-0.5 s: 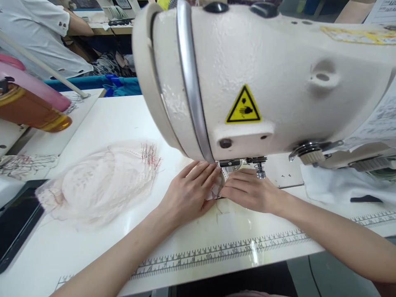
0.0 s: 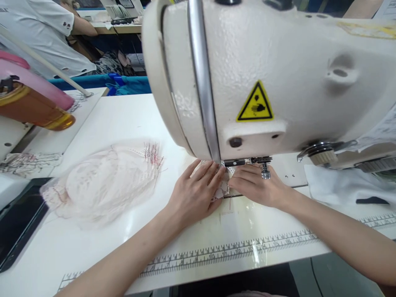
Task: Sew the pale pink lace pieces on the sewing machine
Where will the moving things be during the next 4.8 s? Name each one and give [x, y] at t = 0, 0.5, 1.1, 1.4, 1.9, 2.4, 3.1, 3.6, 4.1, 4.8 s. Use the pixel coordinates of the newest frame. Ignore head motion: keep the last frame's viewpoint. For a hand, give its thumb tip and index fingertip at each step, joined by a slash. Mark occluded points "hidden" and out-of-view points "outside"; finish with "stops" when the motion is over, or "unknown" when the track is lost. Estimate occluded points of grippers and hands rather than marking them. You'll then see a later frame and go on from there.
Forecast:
pale pink lace piece: [213, 176] [193, 164] [190, 159] [188, 158] [187, 158] [186, 155] [187, 156] [186, 155] [185, 155] [181, 160]
left hand: [223, 191]/[226, 168] [221, 188]/[227, 180] [217, 180]/[220, 176] [216, 179]/[221, 172] [217, 182]/[225, 168] [219, 179]/[224, 165] [219, 181]/[225, 167] [219, 179]/[224, 166] [220, 178]/[223, 164] [199, 171]/[197, 164]
right hand: [243, 177]/[238, 185] [235, 180]/[230, 187] [230, 178]/[226, 185] [233, 176]/[225, 179] [233, 169]/[225, 173] [236, 167]/[229, 160] [232, 178]/[227, 172] [231, 178]/[227, 171] [230, 177]/[226, 167] [239, 171]/[236, 164]

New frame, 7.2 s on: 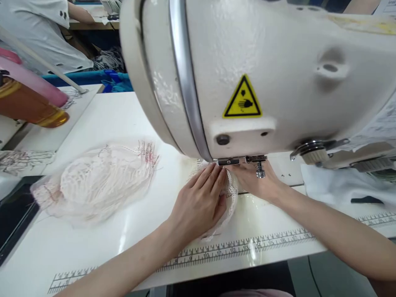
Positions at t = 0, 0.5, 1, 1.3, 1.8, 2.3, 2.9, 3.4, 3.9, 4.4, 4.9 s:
pale pink lace piece: [220, 198] [220, 197] [218, 194] [219, 195] [209, 180] [209, 181] [208, 180] [210, 179] [211, 176] [202, 174] [201, 169]
left hand: [225, 194]/[227, 171] [223, 193]/[227, 170] [223, 192]/[227, 169] [224, 193]/[230, 173] [205, 215]/[210, 204] [212, 194]/[219, 198] [212, 198]/[220, 193] [216, 198]/[223, 190] [219, 193]/[225, 188] [211, 191]/[214, 188] [201, 186]/[212, 181]

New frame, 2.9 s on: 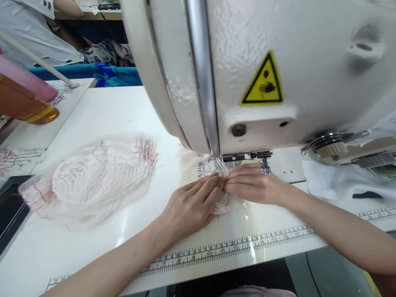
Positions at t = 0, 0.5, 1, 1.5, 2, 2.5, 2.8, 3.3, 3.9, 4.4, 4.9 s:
pale pink lace piece: [210, 177] [212, 176] [213, 173] [204, 171] [203, 167] [203, 165] [202, 163] [198, 160] stops
left hand: [215, 196]/[223, 190] [218, 196]/[226, 188] [222, 191]/[227, 185] [213, 188]/[216, 186] [203, 183]/[214, 179] [213, 182]/[221, 168] [219, 184]/[226, 169] [221, 180]/[226, 166] [213, 176]/[217, 175] [212, 179]/[221, 167] [203, 181]/[217, 167]
right hand: [233, 187]/[225, 190] [236, 181]/[231, 182] [237, 176]/[232, 175] [229, 181]/[221, 187] [228, 177]/[222, 183] [232, 175]/[224, 177] [234, 171]/[225, 173] [235, 165]/[229, 168] [234, 170]/[223, 174] [228, 174]/[220, 180] [228, 176]/[220, 183]

